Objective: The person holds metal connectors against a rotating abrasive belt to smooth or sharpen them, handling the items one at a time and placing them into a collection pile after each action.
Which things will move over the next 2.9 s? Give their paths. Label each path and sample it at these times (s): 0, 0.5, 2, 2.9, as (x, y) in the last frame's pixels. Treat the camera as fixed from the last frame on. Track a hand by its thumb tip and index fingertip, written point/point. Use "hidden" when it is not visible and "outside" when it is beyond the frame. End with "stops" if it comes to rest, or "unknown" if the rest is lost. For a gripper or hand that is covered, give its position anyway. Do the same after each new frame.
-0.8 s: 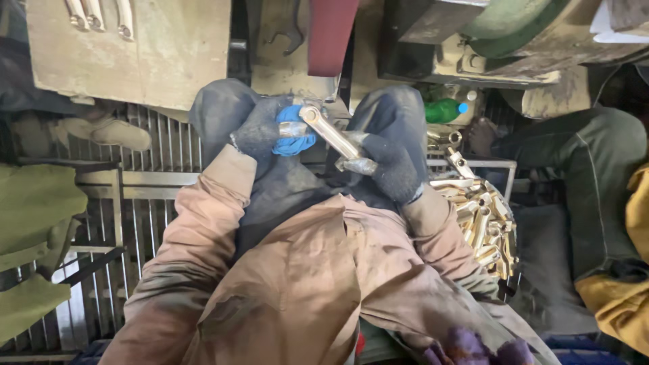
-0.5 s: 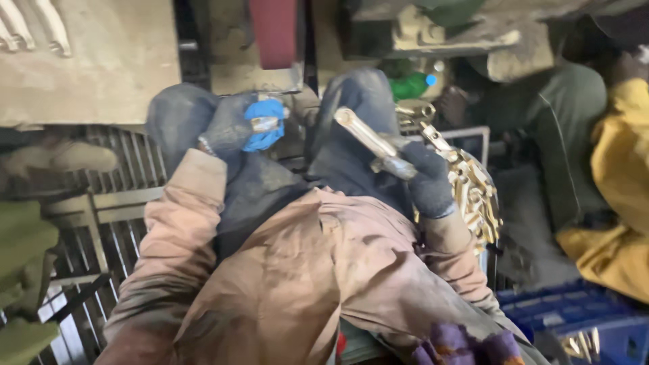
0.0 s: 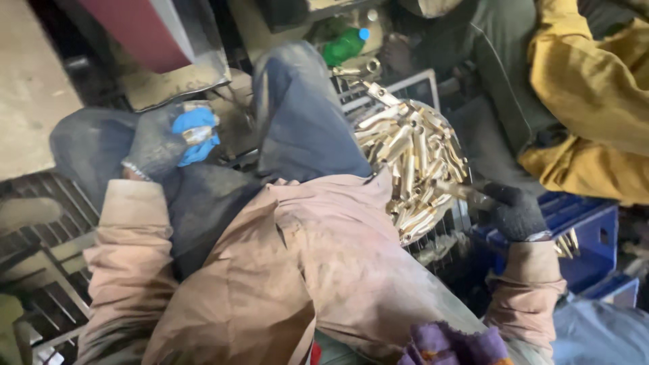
left hand: (211, 131)/(211, 112) (210, 134)/(210, 115) outside/(3, 115) unknown
right hand: (480, 200)/(477, 190) (457, 222)/(457, 210) (242, 124)/(239, 117) (225, 111)/(223, 104)

